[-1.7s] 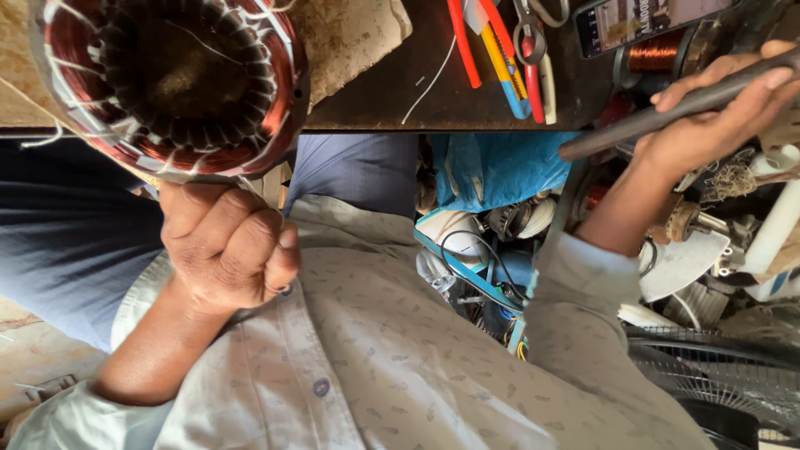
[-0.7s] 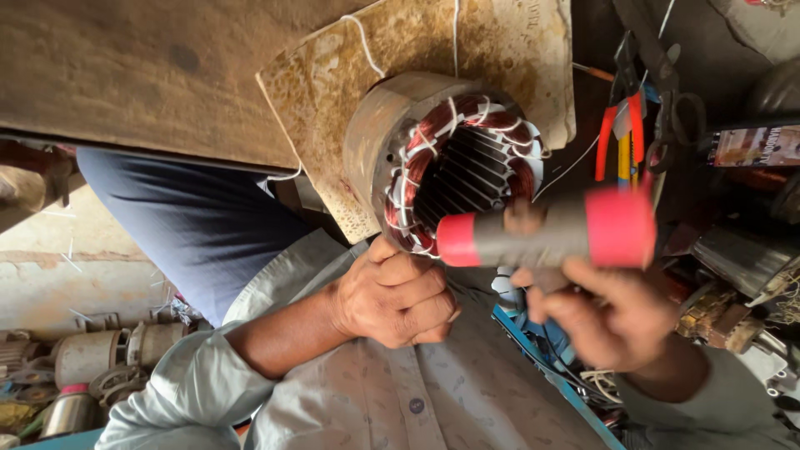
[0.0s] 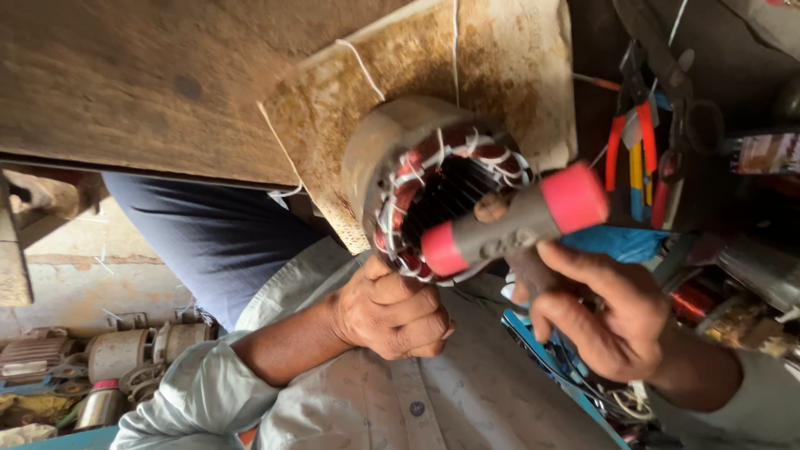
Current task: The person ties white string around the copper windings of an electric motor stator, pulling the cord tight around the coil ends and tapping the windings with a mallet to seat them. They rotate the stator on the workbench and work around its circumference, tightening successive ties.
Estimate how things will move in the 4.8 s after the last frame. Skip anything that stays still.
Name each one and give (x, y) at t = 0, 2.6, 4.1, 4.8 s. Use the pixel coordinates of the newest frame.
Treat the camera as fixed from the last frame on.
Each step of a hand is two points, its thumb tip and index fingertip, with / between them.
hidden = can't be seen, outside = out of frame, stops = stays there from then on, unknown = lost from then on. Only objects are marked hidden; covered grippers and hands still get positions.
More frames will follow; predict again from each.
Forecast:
motor stator with copper windings: (438, 188) (479, 242) stops
red-tipped mallet: (519, 231) (588, 129) stops
white lacing string with wire needle: hidden (570, 310) hidden (511, 322)
left hand: (448, 315)/(430, 315) (433, 252)/(447, 257) (484, 374)/(506, 365) (579, 445)/outside

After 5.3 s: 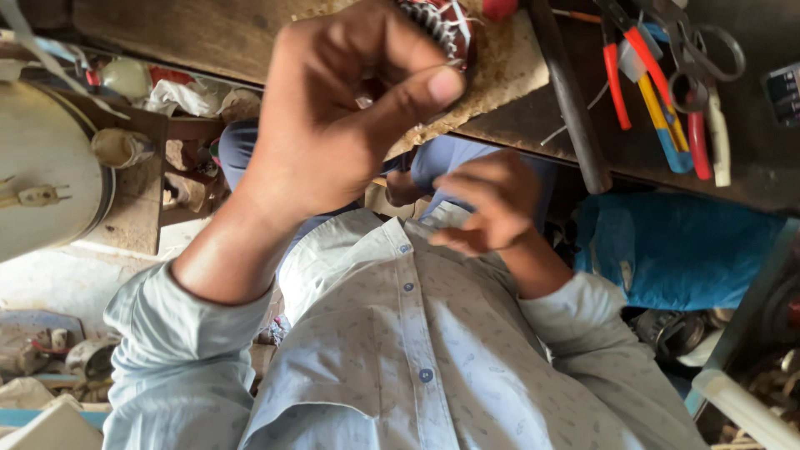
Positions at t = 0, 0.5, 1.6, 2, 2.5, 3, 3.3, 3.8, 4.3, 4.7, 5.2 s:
motor stator with copper windings: (435, 31) (435, 31) (449, 12) (447, 11) (442, 12) (441, 6) (440, 14) (417, 51) (432, 71) (442, 79) (444, 86)
red-tipped mallet: (556, 69) (556, 69) (556, 69) (556, 69) (556, 69) (556, 69) (556, 69) (556, 69) (609, 134) (558, 59) (528, 64)
white lacing string with wire needle: (450, 100) (436, 56) (464, 80) (470, 85) (497, 162) (460, 199) (474, 221) hidden hidden hidden hidden
left hand: (452, 76)/(429, 89) (384, 78)/(370, 53) (416, 108)/(433, 63) (424, 92)/(444, 49) (461, 96)/(441, 54) (469, 86)/(452, 39) (449, 126)/(448, 88) (432, 178)/(421, 184) (438, 196)/(424, 202) (440, 206)/(426, 209) (434, 208)/(410, 218)
right hand: (426, 205)/(445, 173) (429, 66)/(448, 66) (451, 103)/(486, 83) (464, 112)/(472, 105) (463, 216)/(470, 207) (446, 243)/(455, 232) (488, 280)/(497, 265) (586, 135)/(615, 115) (609, 204)/(620, 159) (589, 212)/(585, 167) (652, 194)/(622, 140)

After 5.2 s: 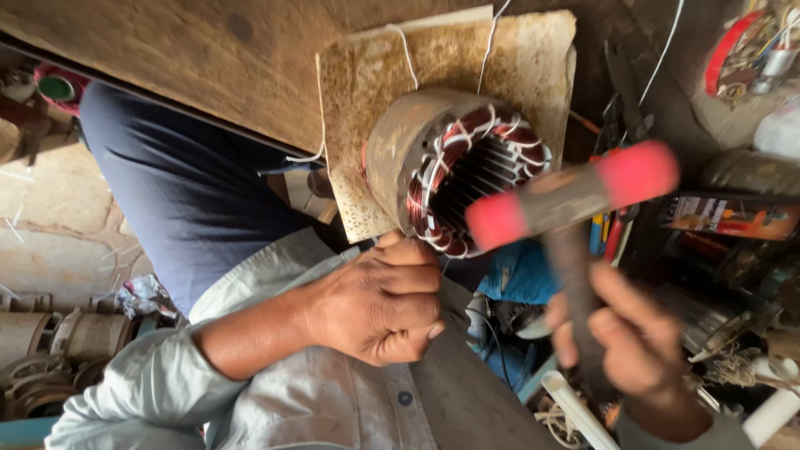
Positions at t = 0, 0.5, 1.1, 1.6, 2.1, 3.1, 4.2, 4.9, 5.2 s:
motor stator with copper windings: (460, 172) (456, 165) (454, 152) (460, 145) (432, 136) (445, 141) (451, 181) (455, 155) (456, 152)
red-tipped mallet: (569, 212) (573, 192) (558, 126) stops
white lacing string with wire needle: hidden hidden hidden hidden hidden (559, 292) (551, 236) (518, 232) (511, 288)
left hand: (439, 321)/(410, 326) (415, 312)/(379, 311) (449, 315)/(438, 301) (461, 304)/(449, 291) (438, 294)/(425, 285) (446, 296)/(439, 282) (426, 327)/(441, 308) (446, 314)/(446, 296) (457, 324)/(433, 286)
right hand: (606, 320)/(596, 266) (664, 288)/(654, 238) (590, 206)/(619, 182) (681, 213)/(773, 121) unknown

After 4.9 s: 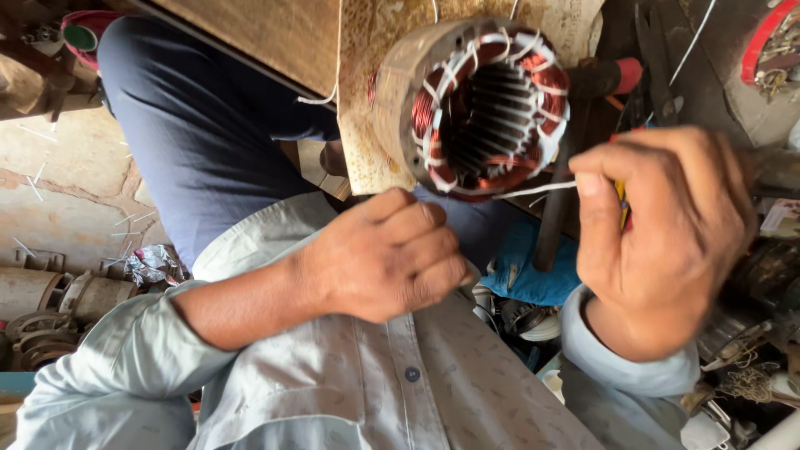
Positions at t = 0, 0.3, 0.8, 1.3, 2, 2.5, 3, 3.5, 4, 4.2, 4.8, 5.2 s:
motor stator with copper windings: (475, 110) (476, 103) (479, 112) (473, 115) (471, 153) (477, 130) (475, 141) (475, 141) (475, 141) (475, 141) (466, 120) (470, 116)
white lacing string with wire needle: (538, 190) (525, 249) (517, 246) (557, 167) (505, 167) (502, 145) (466, 180) (467, 249) (458, 204) (451, 150) (444, 198) (430, 218)
left hand: (453, 277)/(455, 257) (464, 286)/(442, 245) (466, 256)/(455, 236) (460, 267)/(446, 256) (436, 271)/(447, 277) (456, 276)/(439, 265) (459, 255)/(458, 234) (480, 196)/(485, 196) (497, 194)/(476, 179) (445, 195)/(453, 158) (433, 180)/(452, 158) (441, 178)/(443, 158)
right hand: (581, 160)/(597, 169) (566, 233)/(574, 233) (541, 245)/(545, 254) (668, 166)/(676, 168) (589, 165)/(607, 157) (547, 157)/(570, 140) (456, 211)/(477, 199) (403, 257)/(423, 248) (474, 147)/(482, 157) (487, 133)/(489, 144) (444, 187)/(503, 175) (420, 274)/(419, 268)

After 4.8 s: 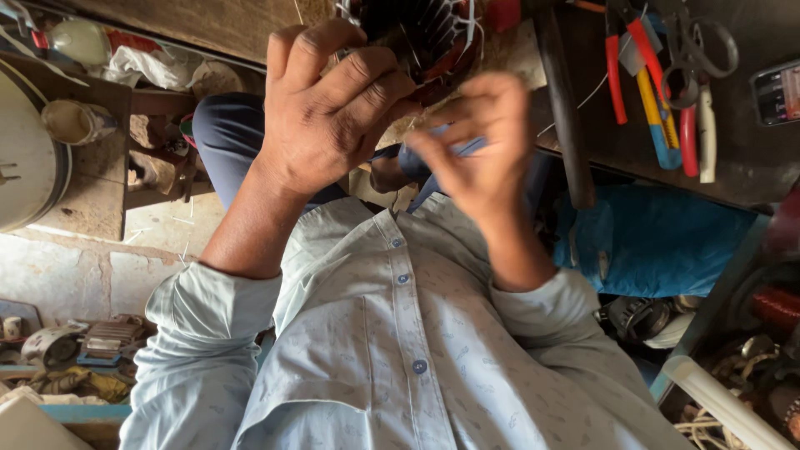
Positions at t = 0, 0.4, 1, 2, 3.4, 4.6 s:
motor stator with copper windings: (412, 44) (415, 39) outside (401, 20) (425, 38) (411, 32)
red-tipped mallet: (560, 81) (560, 81) (560, 81) (560, 81) (515, 66) (620, 45)
white lacing string with wire needle: (415, 122) (433, 168) (437, 107) (459, 193) hidden hidden
left hand: (403, 111)/(404, 77) (410, 106)/(396, 79) (438, 68)/(418, 28) (428, 172)/(437, 140) (449, 201)/(444, 179) (425, 206)/(415, 188)
right hand: (413, 113)/(463, 81) (440, 228)/(434, 219) (518, 170)/(499, 171) (497, 265)/(489, 263) (583, 158)/(583, 83) (793, 100)/(706, 63)

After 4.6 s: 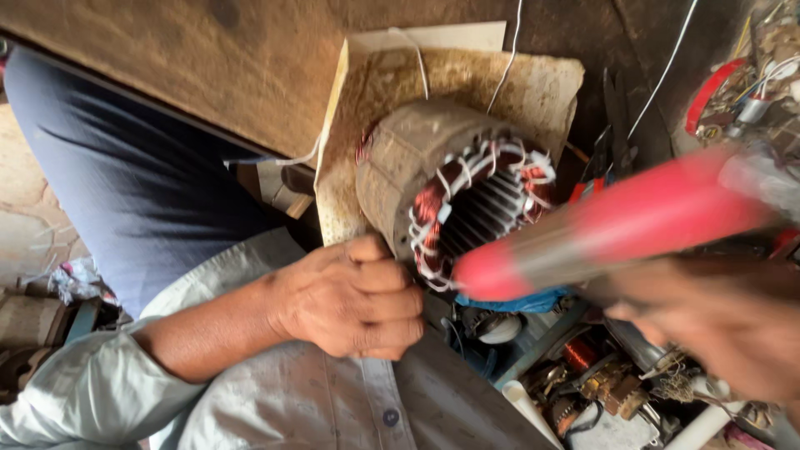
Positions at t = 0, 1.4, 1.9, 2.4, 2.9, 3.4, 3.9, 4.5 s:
motor stator with copper windings: (456, 194) (465, 208) (465, 208) (463, 202) (462, 200) (461, 202) (466, 200) (500, 264)
red-tipped mallet: (594, 238) (543, 183) stops
white lacing string with wire needle: hidden hidden (516, 323) (516, 293) (466, 326) (463, 321) (482, 298) (523, 277)
left hand: (410, 337)/(407, 323) (415, 319)/(429, 294) (429, 293)/(428, 287) (418, 302)/(436, 305) (431, 329)/(453, 325) (433, 332)/(451, 326) (433, 337)/(454, 329) (480, 287)/(480, 298)
right hand: (670, 322)/(639, 281) (403, 301)/(411, 272) (638, 367)/(644, 357) (616, 314)/(622, 310) (524, 272)/(517, 258) (529, 269)/(518, 253) (593, 323)/(628, 316) (409, 262)/(423, 271)

